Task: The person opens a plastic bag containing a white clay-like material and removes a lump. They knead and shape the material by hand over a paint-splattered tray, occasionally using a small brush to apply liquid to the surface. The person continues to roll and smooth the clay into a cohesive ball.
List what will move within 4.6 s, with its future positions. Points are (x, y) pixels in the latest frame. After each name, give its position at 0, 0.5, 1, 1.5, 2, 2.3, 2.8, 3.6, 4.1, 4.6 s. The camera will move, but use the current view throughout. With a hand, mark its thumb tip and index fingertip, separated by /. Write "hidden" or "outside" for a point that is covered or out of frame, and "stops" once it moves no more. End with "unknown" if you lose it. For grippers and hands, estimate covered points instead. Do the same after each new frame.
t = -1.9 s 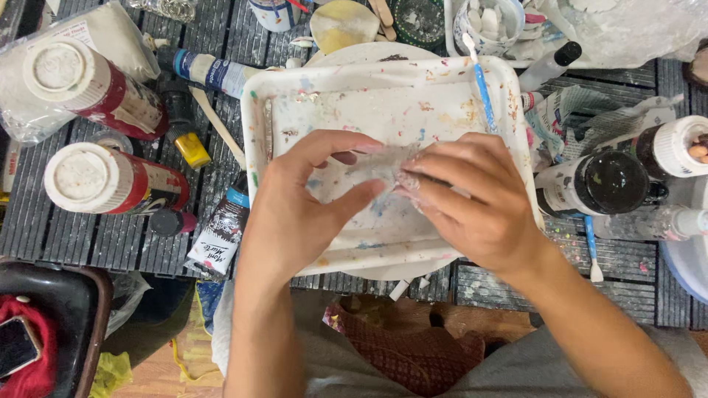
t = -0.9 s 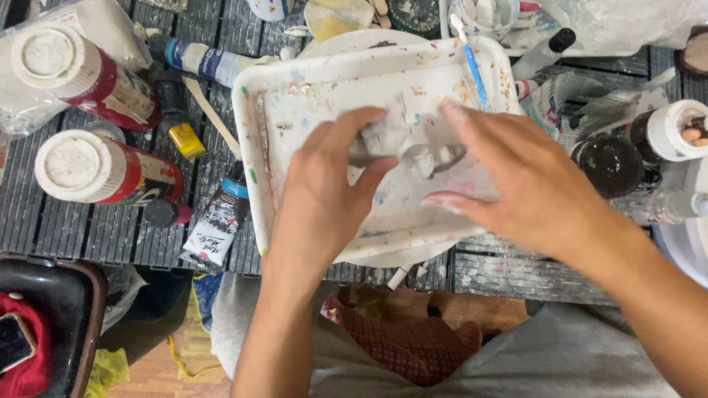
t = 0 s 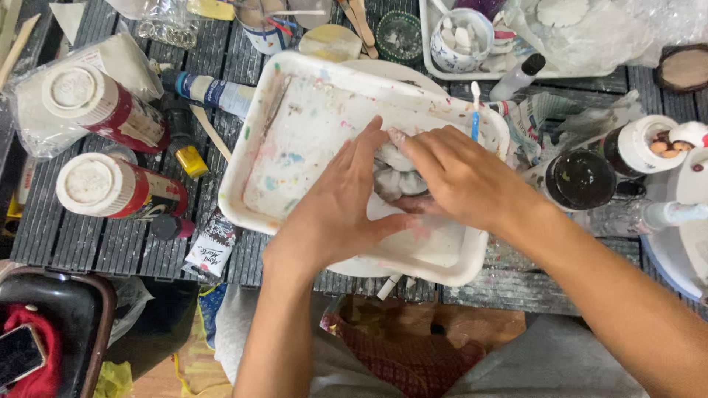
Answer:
white clay lump: (398, 175) (392, 168) (406, 168) (417, 174) (410, 202) (336, 158) (360, 195) (426, 184) (437, 168) (394, 172)
left hand: (410, 225)/(380, 132) (428, 182)/(403, 117) (453, 181)/(409, 112) (455, 174)/(422, 124) (429, 181)/(428, 171) (300, 116)/(312, 107) (343, 128)/(346, 169) (300, 116)/(414, 100) (354, 115)/(444, 125) (380, 119)/(427, 118)
right hand: (406, 206)/(399, 135) (414, 227)/(391, 138) (395, 193)/(393, 136) (392, 190)/(403, 133) (442, 179)/(377, 222) (444, 130)/(406, 134) (381, 254)/(392, 133) (381, 200)/(405, 166) (399, 166)/(414, 162) (372, 203)/(394, 104)

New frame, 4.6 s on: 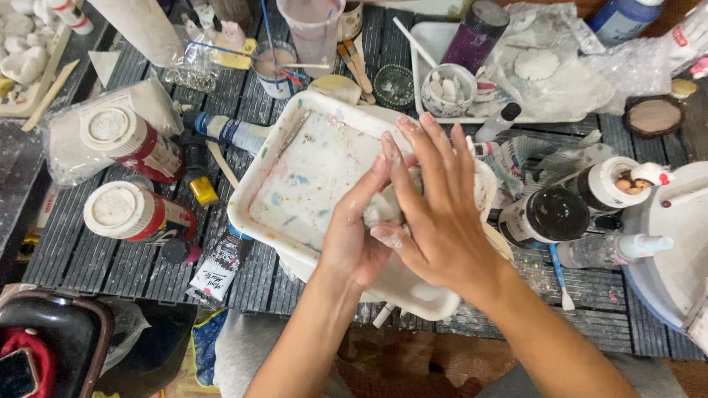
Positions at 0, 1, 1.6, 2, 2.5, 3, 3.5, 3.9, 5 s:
white clay lump: (389, 203) (424, 235) (421, 255) (387, 219) (377, 212) (468, 176) (423, 172) (354, 214) (372, 221)
left hand: (377, 155)/(419, 155) (459, 279)/(449, 178) (455, 224)/(473, 198) (367, 169)/(408, 205) (326, 159)/(373, 188) (332, 149)/(390, 135) (362, 159)/(400, 137) (332, 164)/(338, 201) (368, 170)/(385, 208)
right hand: (369, 231)/(389, 143) (484, 102)/(363, 134) (520, 175)/(417, 141) (532, 163)/(448, 140) (365, 288)/(409, 193) (462, 150)/(451, 153) (430, 159)/(412, 142) (414, 212)/(394, 168) (387, 240)/(390, 179)

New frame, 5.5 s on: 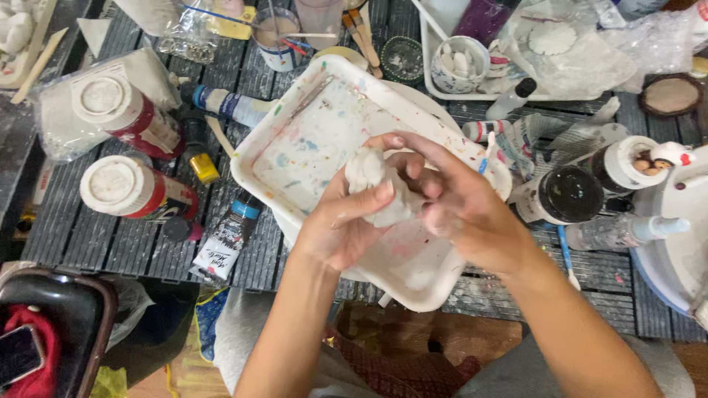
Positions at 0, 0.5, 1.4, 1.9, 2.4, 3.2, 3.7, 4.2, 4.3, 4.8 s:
white clay lump: (378, 186) (375, 184) (281, 173) (299, 175) (348, 169) (343, 151) (345, 148) (344, 152) (341, 150) (325, 146)
long blue paintbrush: hidden hidden hidden hidden outside (416, 33) (454, 107) (480, 87) (495, 79) (508, 25)
left hand: (387, 184)/(397, 138) (401, 174)/(396, 165) (295, 145)/(301, 134) (345, 172)/(332, 153) (389, 191)/(357, 143) (365, 172)/(332, 121) (367, 177)/(322, 102) (363, 179)/(318, 106) (361, 175)/(323, 106) (343, 163)/(321, 120)
right hand: (422, 209)/(407, 137) (389, 234)/(418, 176) (437, 218)/(423, 176) (372, 8)/outside outside unknown

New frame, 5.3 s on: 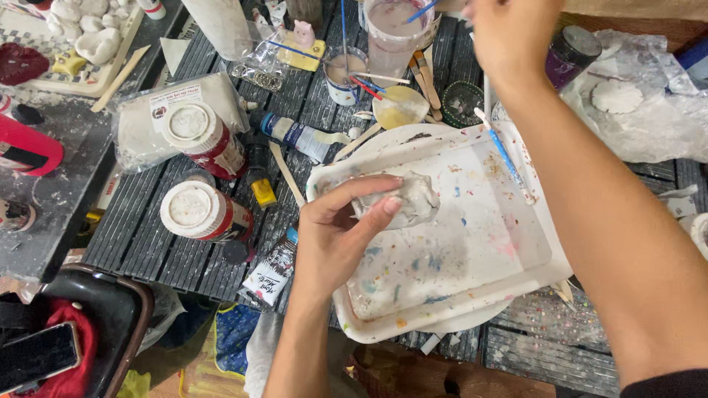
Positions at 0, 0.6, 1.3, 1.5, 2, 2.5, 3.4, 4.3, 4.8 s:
white clay lump: (400, 201) (428, 224) (478, 259) (473, 248) (505, 243) (494, 192) (494, 219) (451, 245) (398, 257)
left hand: (393, 205)/(394, 186) (442, 260)/(425, 198) (470, 294)/(460, 230) (469, 281)/(452, 224) (471, 268)/(480, 235) (422, 229)/(388, 157) (460, 240)/(454, 198) (425, 203)/(468, 220) (367, 187)/(414, 264)
right hand: outside/(478, 3) (451, 267)/(454, 195) (494, 279)/(515, 238) (493, 268)/(516, 232) (564, 267)/(521, 173) (540, 150)/(498, 152) (508, 165)/(516, 187) (483, 237)/(449, 195) (534, 252)/(522, 200)

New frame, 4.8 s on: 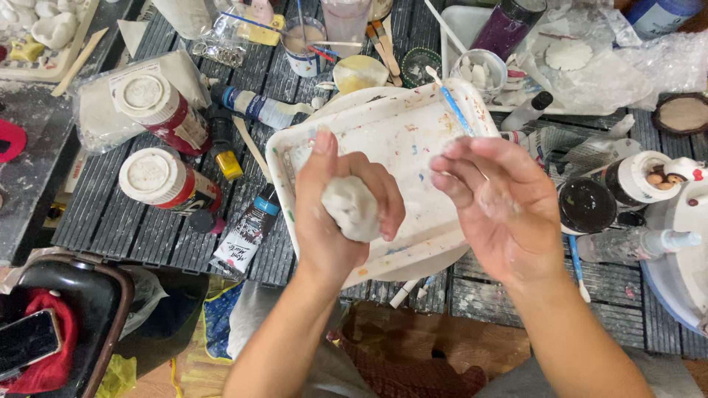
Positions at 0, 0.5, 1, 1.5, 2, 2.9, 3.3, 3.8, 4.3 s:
white clay lump: (353, 208) (325, 188) (301, 185) (349, 163) (372, 175) (370, 184) (338, 162) (349, 156) (357, 157)
left hand: (316, 140)/(370, 215) (304, 126)/(339, 192) (268, 119)/(320, 198) (400, 197)/(380, 126) (410, 226)/(403, 172) (410, 237)/(398, 179) (381, 201)/(369, 155) (400, 180)/(378, 144) (407, 186)/(384, 150)
right hand: (481, 195)/(469, 147) (472, 228)/(481, 173) (462, 216)/(487, 180) (450, 202)/(450, 156) (441, 232)/(438, 188) (447, 239)/(447, 221) (463, 204)/(443, 209) (453, 214)/(448, 189) (455, 211)/(443, 185)

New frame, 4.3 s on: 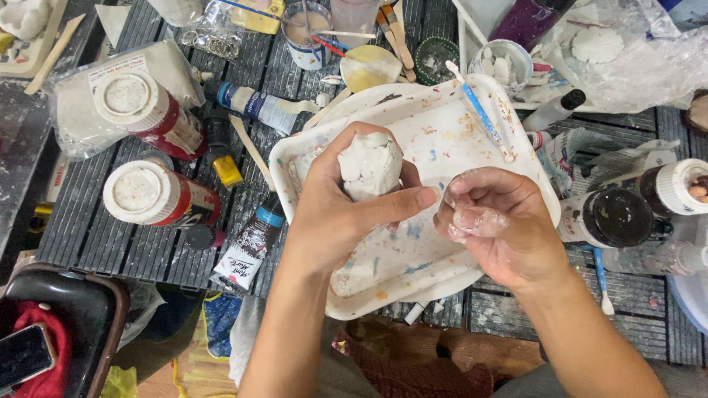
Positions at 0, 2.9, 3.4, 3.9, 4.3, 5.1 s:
white clay lump: (371, 166) (331, 146) (328, 155) (340, 160) (351, 177) (374, 180)
long blue paintbrush: hidden hidden outside hidden hidden (546, 94)
left hand: (427, 198)/(401, 158) (350, 147)/(353, 99) (364, 174)/(365, 128) (364, 146)/(352, 126) (346, 124)/(371, 141) (366, 123)/(407, 132)

